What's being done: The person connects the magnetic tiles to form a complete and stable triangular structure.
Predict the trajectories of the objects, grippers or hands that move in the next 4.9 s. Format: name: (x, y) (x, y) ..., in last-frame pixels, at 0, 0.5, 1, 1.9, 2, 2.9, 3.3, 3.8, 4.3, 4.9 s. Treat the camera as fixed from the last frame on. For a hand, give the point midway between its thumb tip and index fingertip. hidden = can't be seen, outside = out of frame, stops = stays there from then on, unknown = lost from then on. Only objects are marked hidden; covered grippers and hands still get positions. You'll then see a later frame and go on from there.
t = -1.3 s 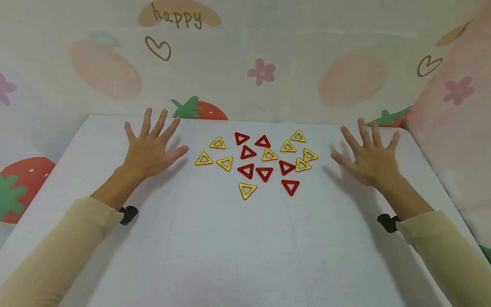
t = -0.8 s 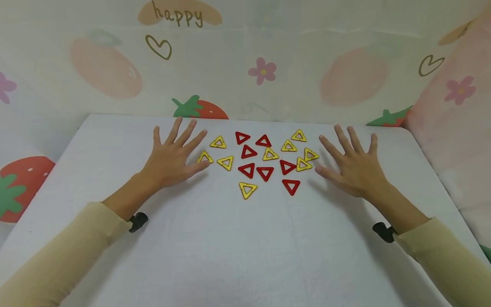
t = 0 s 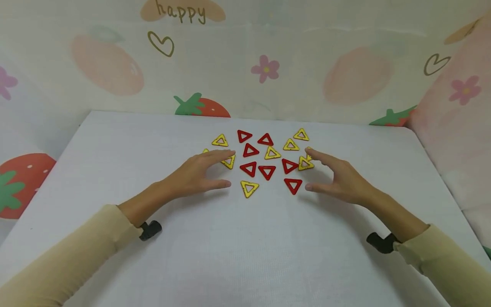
yellow triangular magnetic tile: (249, 188) (249, 188) (249, 188) (252, 190) (251, 190) (254, 194) (256, 194) stops
red triangular magnetic tile: (293, 185) (293, 185) (293, 185) (290, 188) (289, 189) (280, 194) (275, 195) stops
left hand: (231, 168) (233, 176) (239, 180) (245, 182) (246, 183) (250, 184) (252, 185) (252, 185) (252, 186) (254, 190)
right hand: (298, 168) (294, 174) (289, 179) (284, 180) (283, 181) (272, 186) (269, 188) (266, 188) (265, 189) (268, 193)

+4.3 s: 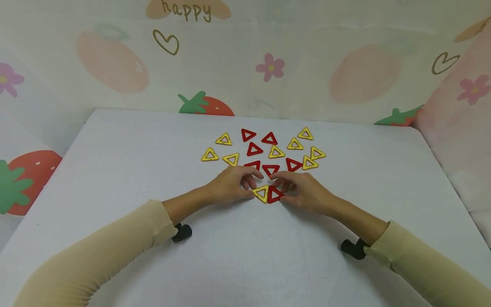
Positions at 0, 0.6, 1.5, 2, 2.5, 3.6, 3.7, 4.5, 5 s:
left hand: (256, 185) (258, 189) (258, 189) (258, 189) (258, 190) (254, 190) (254, 189) (250, 163) (252, 164)

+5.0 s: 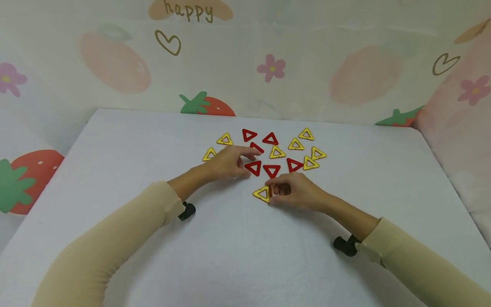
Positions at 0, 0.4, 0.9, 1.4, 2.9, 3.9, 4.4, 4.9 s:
red triangular magnetic tile: (254, 168) (255, 169) (256, 173) (258, 176) (255, 182) (257, 183) stops
left hand: (253, 164) (254, 164) (255, 165) (255, 167) (253, 173) (253, 174) (254, 171) (257, 173)

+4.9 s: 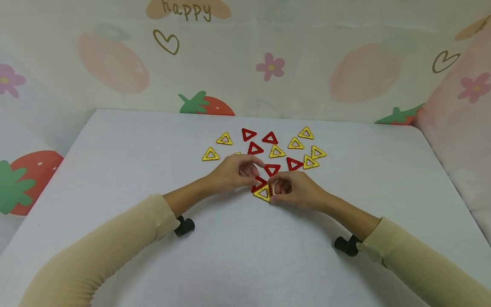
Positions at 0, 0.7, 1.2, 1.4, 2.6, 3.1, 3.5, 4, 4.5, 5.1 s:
yellow triangular magnetic tile: (262, 193) (262, 193) (262, 193) (263, 193) (264, 191) (263, 192) (264, 190) (262, 192) (259, 188) (256, 183)
red triangular magnetic tile: (270, 189) (271, 189) (270, 189) (270, 190) (269, 186) (266, 185) (265, 183) (260, 184) (256, 180) (253, 176)
left hand: (257, 173) (259, 181) (261, 185) (261, 185) (261, 184) (256, 179) (257, 182) (255, 186) (250, 185) (247, 180)

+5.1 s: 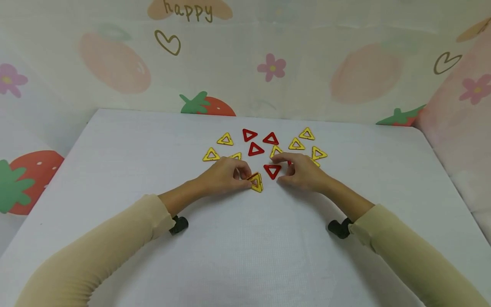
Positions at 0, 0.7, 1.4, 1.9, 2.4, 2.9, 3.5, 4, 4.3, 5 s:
red triangular magnetic tile: (272, 171) (272, 176) (271, 180) (268, 181) (268, 182) (268, 182) (268, 182) (266, 181) (264, 180) (261, 180)
right hand: (269, 169) (267, 173) (265, 177) (263, 178) (267, 179) (266, 179) (267, 179) (264, 178) (260, 178) (258, 178)

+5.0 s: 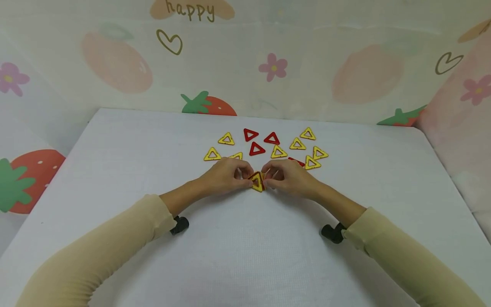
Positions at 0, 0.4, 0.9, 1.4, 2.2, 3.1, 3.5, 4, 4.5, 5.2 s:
yellow triangular magnetic tile: (258, 183) (258, 183) (258, 183) (258, 185) (262, 196) (264, 208) (264, 212) (264, 216) stops
red triangular magnetic tile: (255, 176) (255, 176) (255, 175) (254, 178) (259, 189) (261, 200) (262, 203) (262, 207) stops
red triangular magnetic tile: (256, 182) (256, 183) (256, 182) (256, 185) (260, 196) (261, 208) (261, 212) (262, 216) stops
red triangular magnetic tile: (262, 180) (262, 180) (262, 181) (263, 183) (268, 194) (270, 206) (271, 210) (271, 214) stops
left hand: (250, 180) (252, 179) (252, 179) (252, 181) (255, 189) (255, 200) (255, 203) (255, 206) (254, 203) (232, 156)
right hand: (259, 178) (259, 178) (259, 178) (260, 180) (265, 189) (265, 199) (265, 201) (266, 205) (269, 204) (290, 164)

